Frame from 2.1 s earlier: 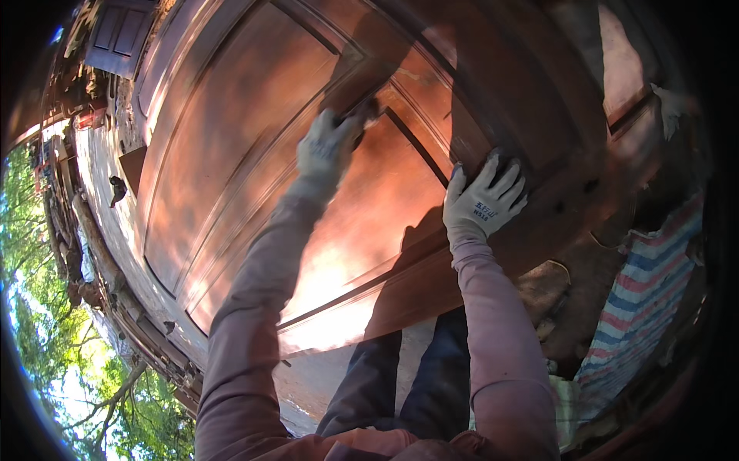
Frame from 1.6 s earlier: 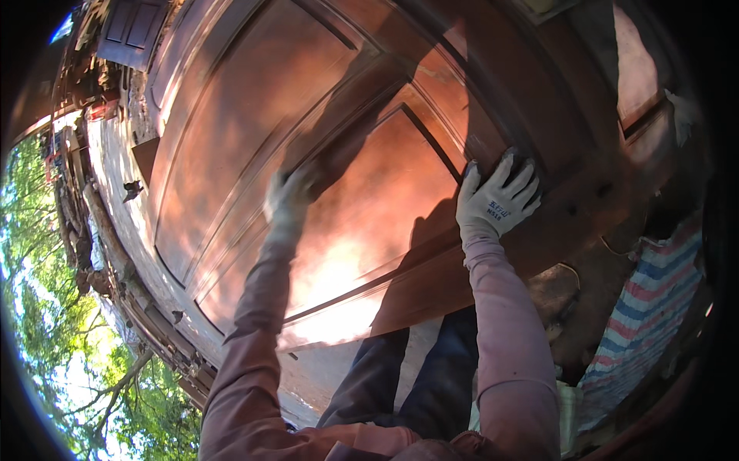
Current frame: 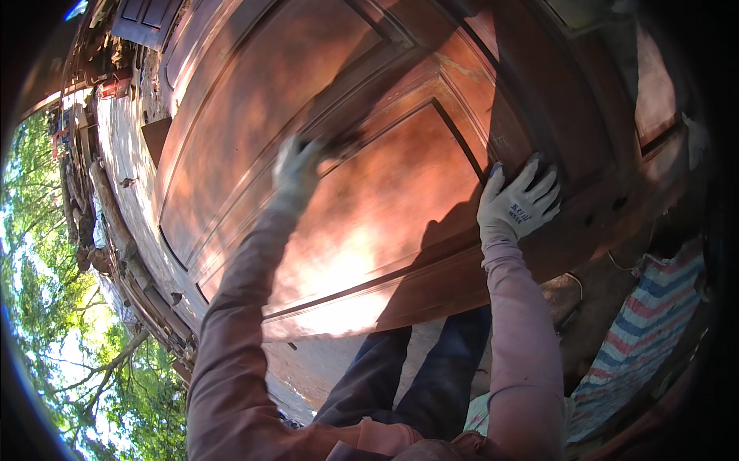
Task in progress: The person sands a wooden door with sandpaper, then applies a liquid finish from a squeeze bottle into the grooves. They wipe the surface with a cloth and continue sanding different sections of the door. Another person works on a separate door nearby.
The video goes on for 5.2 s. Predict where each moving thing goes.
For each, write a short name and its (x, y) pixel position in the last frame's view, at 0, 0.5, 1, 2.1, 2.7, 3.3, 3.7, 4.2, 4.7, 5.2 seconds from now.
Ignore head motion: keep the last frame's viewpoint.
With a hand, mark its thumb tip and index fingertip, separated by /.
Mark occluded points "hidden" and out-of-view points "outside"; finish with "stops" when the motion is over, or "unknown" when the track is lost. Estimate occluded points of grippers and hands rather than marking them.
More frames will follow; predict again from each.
crumpled piece of sandpaper: (330, 149) (323, 157) (340, 145) (458, 103) (486, 153) (458, 93) (459, 92) (466, 91) (488, 123) (502, 177)
left hand: (328, 145)/(331, 132) (319, 149)/(323, 139) (324, 148)/(328, 141) (334, 189)/(310, 180) (337, 192)/(312, 180) (343, 200)/(316, 185) (342, 198)/(316, 183) (345, 199)/(318, 183) (342, 198)/(316, 181) (340, 194)/(315, 179)
right hand: (500, 167)/(536, 156) (502, 165)/(538, 155) (504, 163)/(541, 152) (465, 138)/(462, 124) (482, 164)/(481, 150) (469, 126)/(462, 111) (474, 126)/(468, 105) (478, 127)/(471, 108) (493, 155)/(490, 138) (499, 182)/(495, 173)

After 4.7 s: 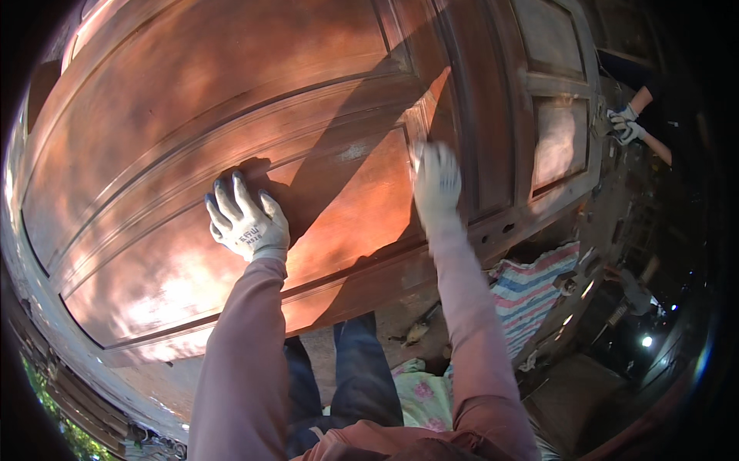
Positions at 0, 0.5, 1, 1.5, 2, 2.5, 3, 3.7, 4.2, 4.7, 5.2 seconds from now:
crumpled piece of sandpaper: (420, 150) (428, 198) (437, 141) (438, 157) (438, 237) (427, 232) (423, 236) (386, 248) (268, 283) (282, 273) (301, 266)
left hand: (261, 195)/(236, 172) (260, 191)/(236, 169) (261, 191)/(237, 170) (257, 192)/(234, 170) (254, 189)/(231, 168) (255, 184)/(233, 165) (257, 184)/(235, 164) (260, 184)/(239, 164) (184, 279)/(166, 273) (180, 331)/(171, 337) (187, 336)/(180, 340)
right hand: (416, 177)/(420, 163) (422, 202)/(423, 194) (428, 149)/(434, 140) (429, 163)/(430, 156) (436, 239)/(440, 239) (415, 235)/(421, 239) (416, 237)/(424, 239) (387, 252)/(393, 253) (277, 285)/(282, 282) (293, 276)/(295, 276) (300, 273)/(304, 266)

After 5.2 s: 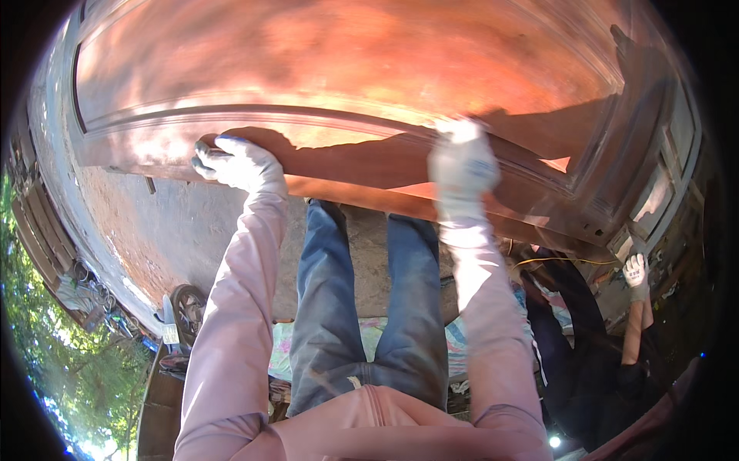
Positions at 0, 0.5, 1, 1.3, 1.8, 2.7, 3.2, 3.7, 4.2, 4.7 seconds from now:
crumpled piece of sandpaper: (454, 127) (512, 152) (373, 99) (227, 80) (242, 112) (466, 153) (568, 173) (574, 181) (584, 77) (453, 207)
left hand: (219, 138)/(199, 144) (191, 157)/(194, 163) (174, 161)/(174, 179) (181, 150)/(179, 170) (186, 152)/(183, 171) (171, 155)/(163, 174) outside (413, 2)/outside outside outside
right hand: (449, 134)/(455, 131) (496, 136)/(496, 136) (354, 102)/(365, 92) (231, 89)/(223, 81) (234, 108)/(241, 106) (461, 156)/(472, 152) (569, 174)/(571, 180) (561, 180)/(568, 180) (568, 91)/(576, 93) (448, 211)/(454, 211)

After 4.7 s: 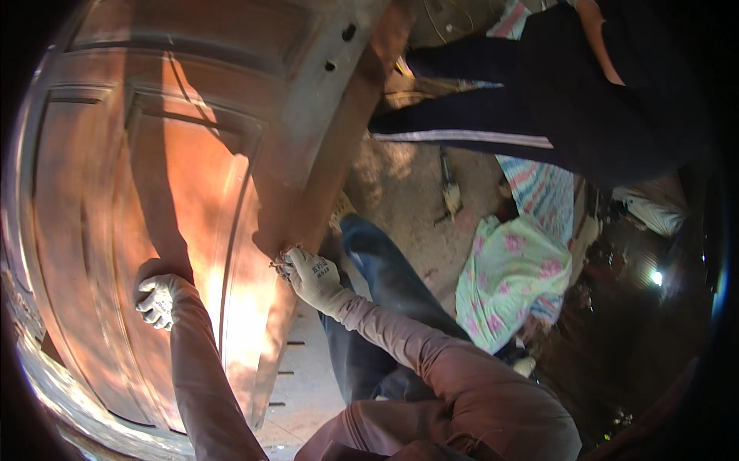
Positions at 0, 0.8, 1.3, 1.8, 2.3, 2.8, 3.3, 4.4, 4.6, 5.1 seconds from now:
crumpled piece of sandpaper: (286, 262) (261, 113) hidden hidden hidden (510, 281) (603, 133) hidden hidden outside
left hand: (143, 278)/(139, 299) (152, 285)/(146, 309) (152, 284)/(143, 307) (149, 277)/(143, 301) (222, 300)/(210, 304) (510, 234)/(498, 213) (612, 150)/(600, 113) (515, 100)/(509, 100) (486, 84)/(480, 85) outside
right hand: (288, 267)/(289, 260) (266, 133)/(255, 112) (240, 121)/(214, 100) (337, 221)/(334, 198) (489, 327)/(491, 325) (515, 275)/(515, 274) (604, 129)/(601, 119) (583, 19)/(571, 14) (570, 4)/outside (577, 16)/(577, 18)

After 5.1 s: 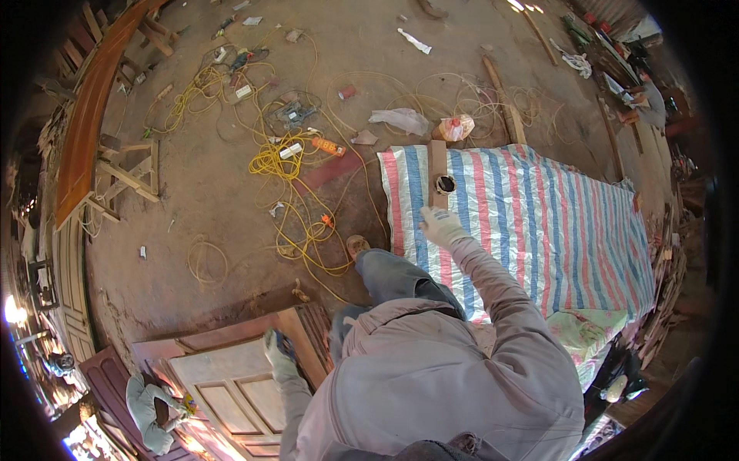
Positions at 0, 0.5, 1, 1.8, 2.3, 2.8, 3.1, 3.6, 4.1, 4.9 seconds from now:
left hand: (273, 333)/(274, 331) (283, 325)/(295, 336) (258, 288)/(262, 292) (237, 279)/(240, 280) (168, 201)/(172, 212) (153, 160)/(156, 166) (154, 89)/(155, 93) (215, 28)/(214, 33) (239, 6)/(240, 10) outside
right hand: (420, 224)/(423, 216) (434, 260)/(435, 263) (413, 195)/(413, 198) (289, 121)/(296, 118) (291, 151)/(298, 151) (226, 78)/(235, 80) (245, 58)/(252, 64) (272, 73)/(269, 82) outside outside

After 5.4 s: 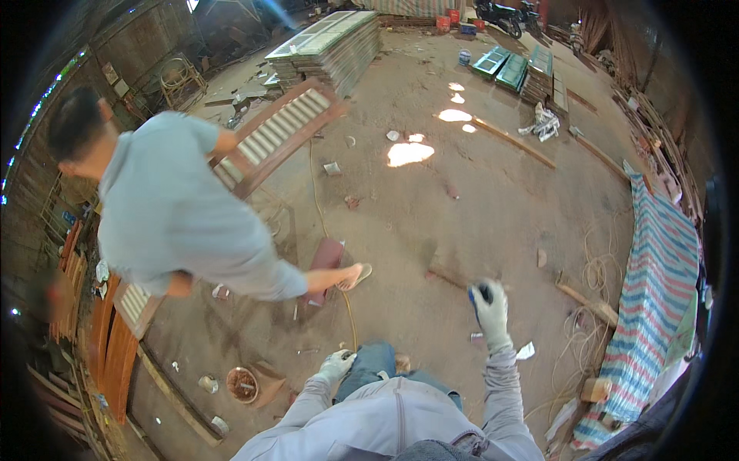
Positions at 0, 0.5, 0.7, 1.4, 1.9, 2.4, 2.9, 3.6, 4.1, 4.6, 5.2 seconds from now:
white squeeze bottle with red cap: hidden hidden hidden (292, 46) (292, 46) (295, 53) (285, 79) (268, 137) (364, 225) (490, 366) outside
left hand: (351, 355)/(347, 360) (332, 268)/(330, 277) (344, 215)/(342, 222) (328, 184)/(325, 192) (302, 126)/(305, 129) (334, 110)/(337, 109) (406, 100)/(406, 99) (400, 144)/(403, 146) (425, 156)/(429, 157) (478, 273)/(486, 275) (544, 349)/(541, 337)
right hand: (470, 299)/(479, 292) (445, 42)/(430, 36) (412, 26)/(405, 24) (328, 20)/(327, 20) (301, 55)/(305, 53) (294, 58)/(302, 51) (295, 85)/(291, 88) (273, 143)/(261, 142) (371, 233)/(360, 249) (480, 360)/(477, 386) outside

